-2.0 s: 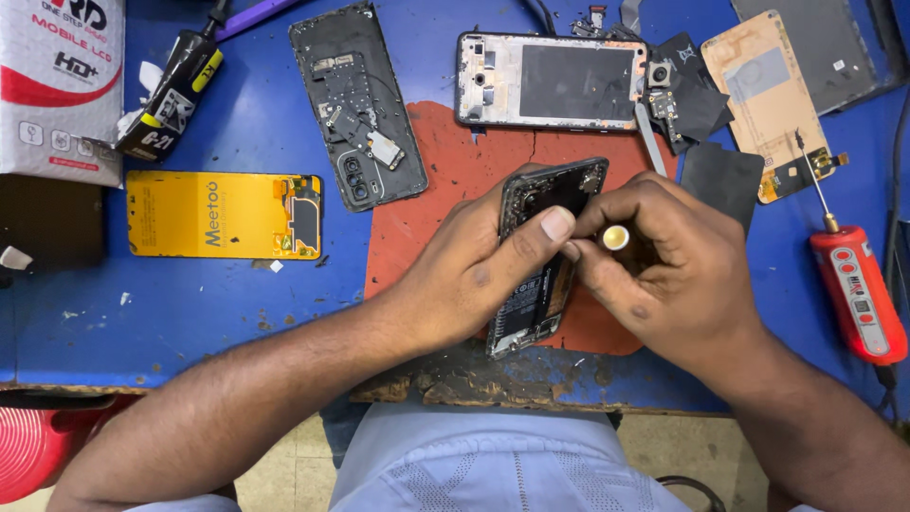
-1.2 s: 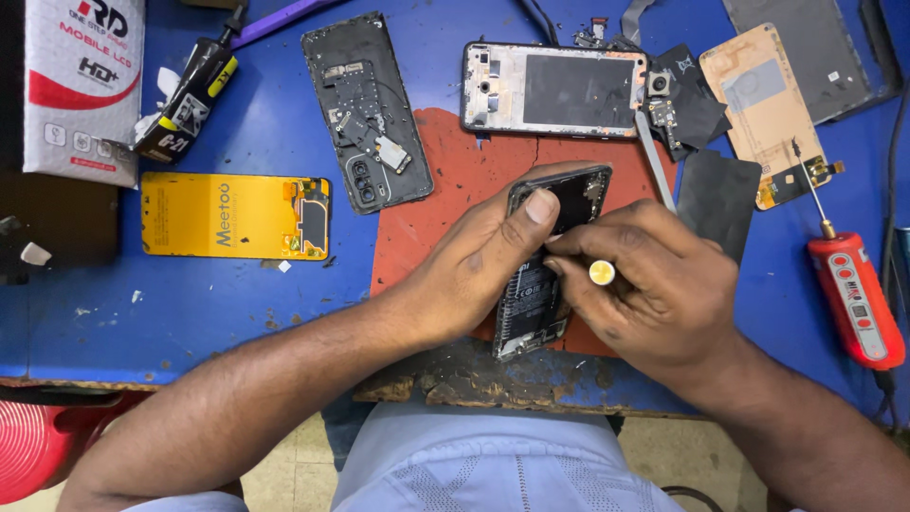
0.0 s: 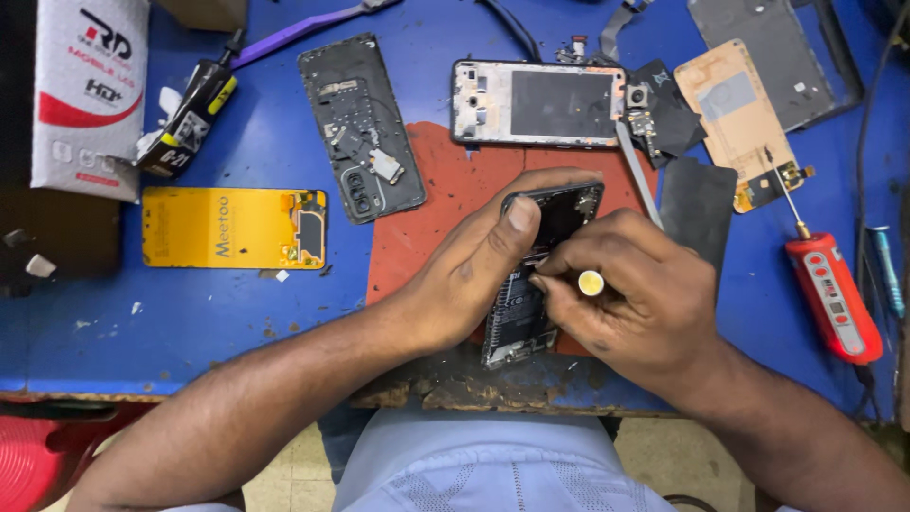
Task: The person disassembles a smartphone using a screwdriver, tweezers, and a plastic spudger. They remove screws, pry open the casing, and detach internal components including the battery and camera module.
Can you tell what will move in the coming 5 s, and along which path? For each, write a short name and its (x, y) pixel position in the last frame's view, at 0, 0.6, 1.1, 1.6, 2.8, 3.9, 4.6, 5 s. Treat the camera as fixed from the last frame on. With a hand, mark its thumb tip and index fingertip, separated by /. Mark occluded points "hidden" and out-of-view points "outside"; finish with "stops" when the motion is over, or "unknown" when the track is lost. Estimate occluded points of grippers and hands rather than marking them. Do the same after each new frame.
silver tweezers: (637, 172) (637, 172) (637, 172) (637, 172) (637, 172) (778, 187) (731, 232) (712, 256)
phone motherboard: (566, 213) (551, 214) (555, 216) (555, 219) (521, 207) (516, 200) (508, 189) (504, 187)
left hand: (516, 205)/(583, 182) (501, 197)/(574, 186) (512, 209)/(584, 178) (500, 215)/(578, 171) (527, 244)/(549, 219) (527, 236)/(545, 207) (518, 223)/(540, 202) (517, 222)/(536, 204)
right hand: (541, 277)/(557, 261) (531, 278)/(532, 262) (526, 278)/(537, 261) (524, 280)/(542, 271) (658, 197)/(672, 157) (723, 211)/(729, 190) (656, 223)/(718, 187) (638, 238)/(691, 215)

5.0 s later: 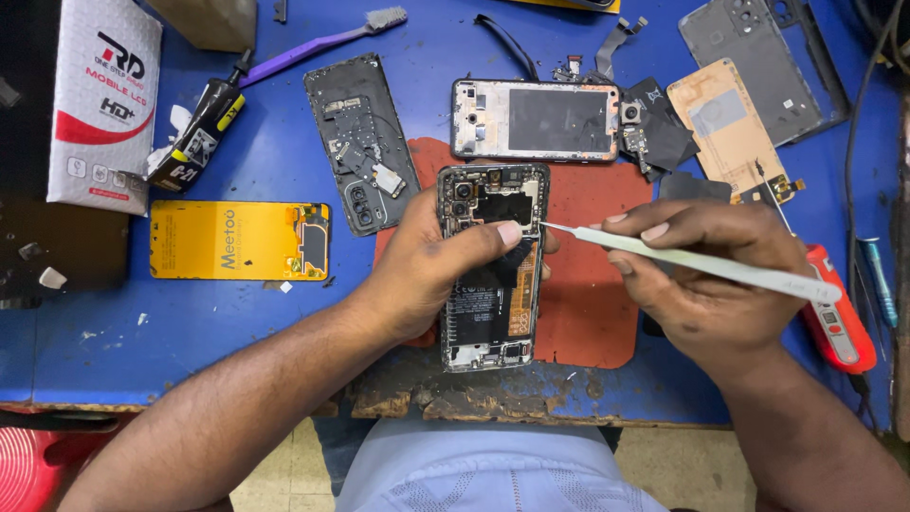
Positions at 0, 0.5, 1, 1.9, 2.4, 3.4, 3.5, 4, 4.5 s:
silver tweezers: (692, 260) (676, 215) (659, 203) (676, 208) (687, 206) (692, 288) (693, 282) (683, 248) (675, 259)
left hand: (511, 233)/(531, 217) (508, 224)/(528, 211) (510, 228)/(526, 209) (503, 220)/(530, 216) (439, 161)/(535, 189) (435, 165)/(539, 189) (427, 164)/(538, 185) (409, 149)/(544, 193) (418, 148)/(552, 186)
right hand: (628, 249)/(676, 226) (629, 223)/(656, 208) (627, 217)/(642, 197) (646, 230)/(661, 206) (651, 227)/(673, 205) (618, 272)/(626, 257) (625, 270)/(634, 254) (634, 270)/(632, 247) (639, 277)/(636, 263)

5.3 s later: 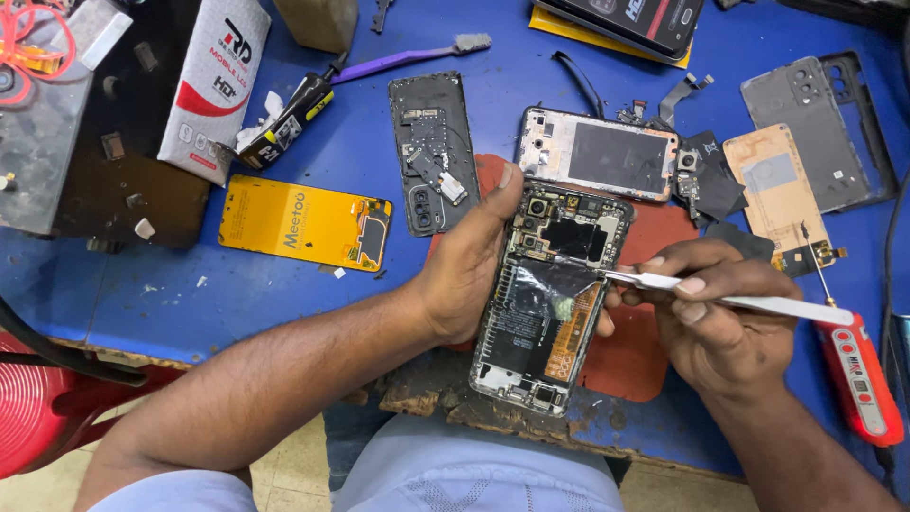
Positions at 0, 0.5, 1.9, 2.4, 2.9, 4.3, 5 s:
silver tweezers: (728, 297) (745, 262) (787, 257) (773, 268) (769, 262) (761, 264) (761, 341)
phone motherboard: (573, 232) (591, 236) (612, 308) (610, 304) (613, 267) (619, 271) (619, 271)
left hand: (509, 167)/(615, 215) (536, 294)/(620, 177) (544, 313)/(631, 223) (541, 311)/(621, 222) (545, 295)/(605, 177) (545, 300)/(619, 177) (546, 298)/(616, 178)
right hand: (692, 309)/(689, 298) (719, 278)/(716, 268) (733, 274)/(753, 257) (715, 280)/(739, 257) (694, 268)/(731, 254) (688, 264)/(729, 250) (659, 295)/(722, 300)

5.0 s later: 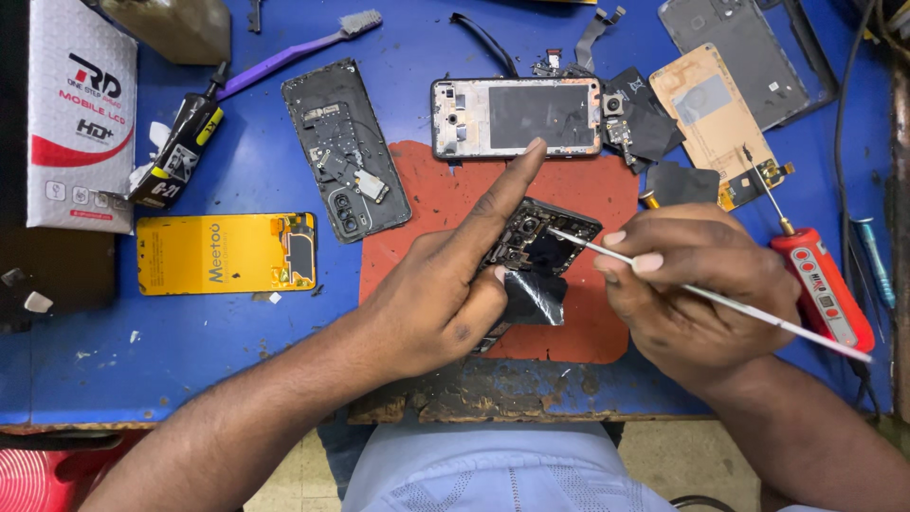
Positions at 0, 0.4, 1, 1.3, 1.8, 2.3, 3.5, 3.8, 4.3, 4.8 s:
silver tweezers: (708, 294) (688, 337) (710, 193) (713, 190) (709, 198) (722, 203) (712, 214) (719, 230) (722, 218) (710, 220)
phone motherboard: (550, 242) (544, 237) (554, 262) (553, 268) (555, 278) (555, 283) stops
left hand: (481, 282)/(526, 138) (481, 276)/(521, 137) (492, 281)/(545, 163) (488, 286)/(554, 170) (488, 294)/(566, 193) stops
right hand: (600, 258)/(661, 256) (590, 291)/(645, 287) (652, 210)/(678, 188) (653, 220)/(684, 184) (655, 228)/(681, 189) (646, 235)/(677, 198) (638, 241)/(670, 214) (640, 245)/(679, 221) (637, 242)/(674, 215) (639, 242)/(671, 226)

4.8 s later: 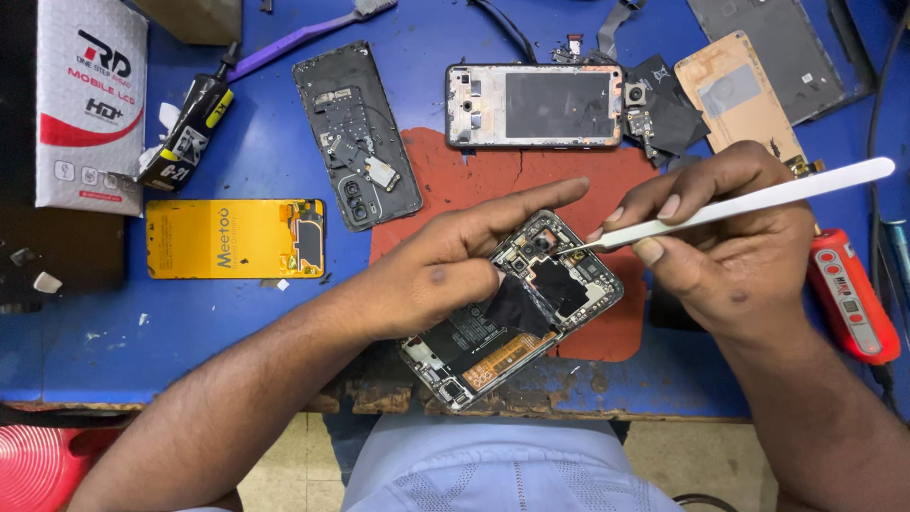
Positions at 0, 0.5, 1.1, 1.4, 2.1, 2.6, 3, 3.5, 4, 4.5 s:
silver tweezers: (725, 209) (721, 216) (761, 190) (618, 294) (607, 303) (605, 308) (582, 314) (615, 283) (619, 282) (622, 288)
phone motherboard: (562, 274) (554, 259) (539, 219) (536, 212) (541, 206) (544, 204) (542, 204) (547, 209) stops
left hand: (495, 283)/(575, 183) (491, 274)/(565, 168) (486, 252)/(530, 132) (492, 242)/(522, 124) (497, 245)/(527, 133) (504, 237)/(531, 132) (498, 243)/(530, 135) (509, 248)/(533, 134) (520, 245)/(533, 143) (509, 255)/(536, 148)
right hand: (650, 231)/(684, 215) (645, 239)/(678, 208) (743, 189)/(732, 171) (556, 265)/(586, 226) (556, 257)/(562, 215) (537, 285)/(554, 227) (541, 258)/(555, 227) (574, 234)/(592, 221) stops

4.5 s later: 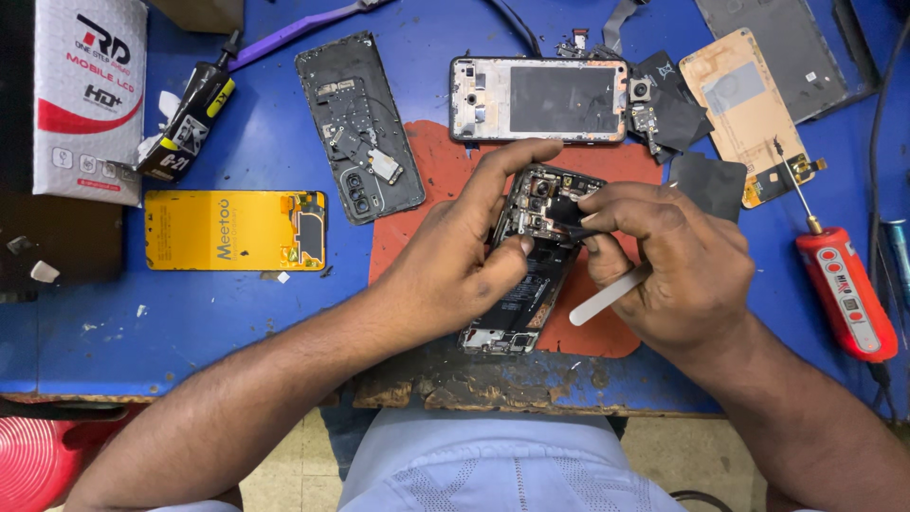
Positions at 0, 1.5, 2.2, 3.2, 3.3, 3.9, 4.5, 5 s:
silver tweezers: (628, 283) hidden (803, 143) (821, 119) (817, 118) (786, 119) (747, 132) (777, 154)
phone motherboard: (555, 208) (592, 156) (662, 121) (667, 100) (664, 99) (645, 107) (643, 107) (656, 112)
left hand: (515, 249)/(545, 142) (527, 255)/(550, 159) (527, 254)/(553, 162) (524, 248)/(548, 147) (524, 246)/(549, 145) (515, 232)/(524, 122) (515, 227)/(522, 112) (505, 211)/(503, 90)
right hand: (583, 229)/(606, 216) (635, 176)/(649, 165) (707, 134)/(715, 132) (708, 114)/(715, 111) (708, 119)/(717, 106) (684, 129)/(686, 113) (693, 127)/(691, 116) (784, 92)/(689, 125)

